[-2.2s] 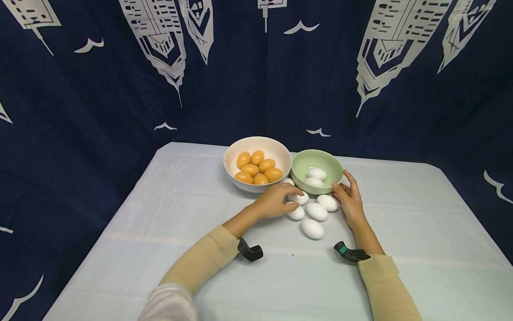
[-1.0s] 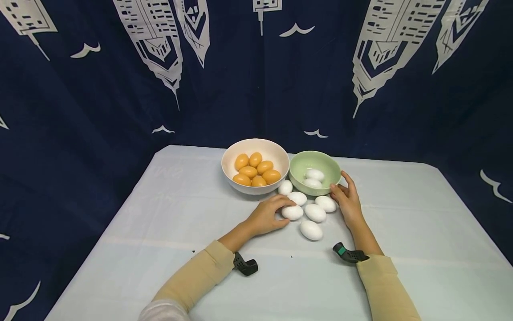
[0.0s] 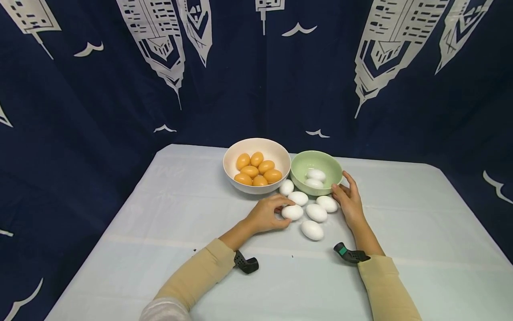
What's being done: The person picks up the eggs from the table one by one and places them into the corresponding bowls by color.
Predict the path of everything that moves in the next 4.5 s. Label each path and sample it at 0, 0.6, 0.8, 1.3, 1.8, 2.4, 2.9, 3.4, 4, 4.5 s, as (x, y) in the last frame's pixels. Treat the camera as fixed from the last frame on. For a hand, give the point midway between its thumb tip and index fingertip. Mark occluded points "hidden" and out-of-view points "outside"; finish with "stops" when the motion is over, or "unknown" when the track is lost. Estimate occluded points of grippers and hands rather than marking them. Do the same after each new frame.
white egg: (293, 212) (299, 205) (302, 201) (310, 188) (318, 179) (318, 180) stops
left hand: (297, 213) (305, 206) (308, 202) (316, 188) (324, 178) (325, 179) stops

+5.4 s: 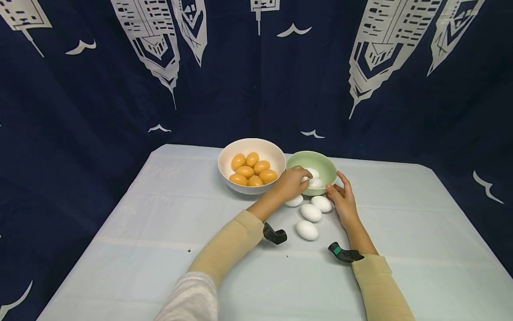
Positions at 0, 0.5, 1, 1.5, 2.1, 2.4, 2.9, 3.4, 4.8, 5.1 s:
white egg: (307, 230) (307, 230) (307, 230) (306, 232) (305, 233) (305, 234) (305, 234) (306, 228) (311, 182) (313, 178)
left hand: (315, 179) (316, 194) (313, 222) (316, 234) (315, 236) (314, 236) (314, 236) (315, 230) (320, 182) (322, 178)

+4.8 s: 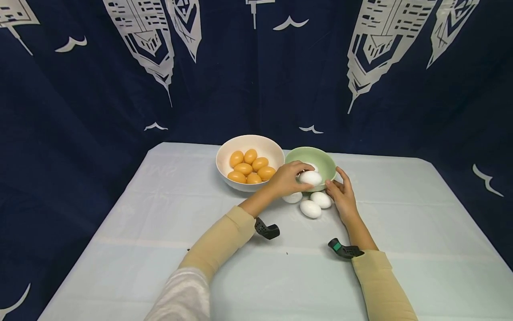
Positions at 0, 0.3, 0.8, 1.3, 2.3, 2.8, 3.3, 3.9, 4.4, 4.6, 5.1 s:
left hand: (319, 179) (321, 174) (322, 174) (321, 175) (321, 178) (321, 178) (322, 175) (320, 178) (314, 183) (309, 186) (308, 198)

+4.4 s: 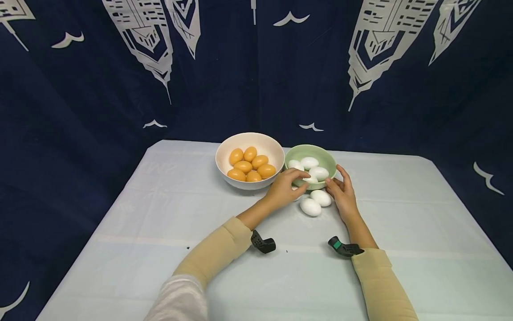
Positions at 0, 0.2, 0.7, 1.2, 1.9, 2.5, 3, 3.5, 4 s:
left hand: (314, 181) (310, 184) (308, 197) (321, 205) (321, 212) (319, 215) (317, 216) (317, 217) (318, 212)

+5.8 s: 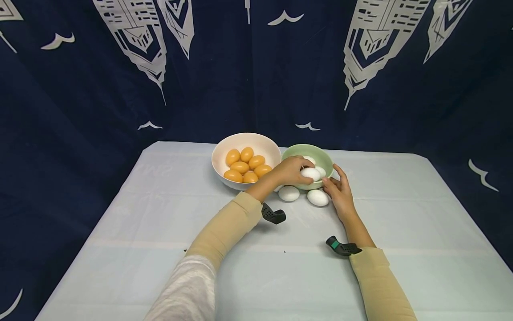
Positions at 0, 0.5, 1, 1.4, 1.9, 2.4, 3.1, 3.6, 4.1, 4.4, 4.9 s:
left hand: (319, 174) (319, 174) (315, 175) (315, 176) (317, 176) (322, 181) (322, 192) (306, 197) (288, 195) (283, 189) (288, 183)

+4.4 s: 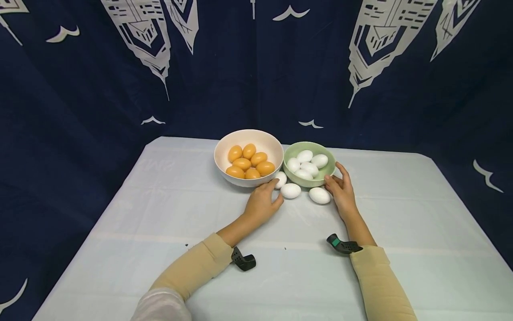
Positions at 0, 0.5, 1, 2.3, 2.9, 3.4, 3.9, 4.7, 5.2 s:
white egg: (280, 179) (280, 180) (280, 182) (281, 187) (287, 182) (295, 175) (304, 170) (320, 165) (322, 167)
white egg: (290, 191) (290, 191) (292, 193) (295, 202) stops
left hand: (286, 186) (291, 181) (289, 182) (289, 188) (295, 184) (303, 176) (312, 170) (328, 165) (332, 166)

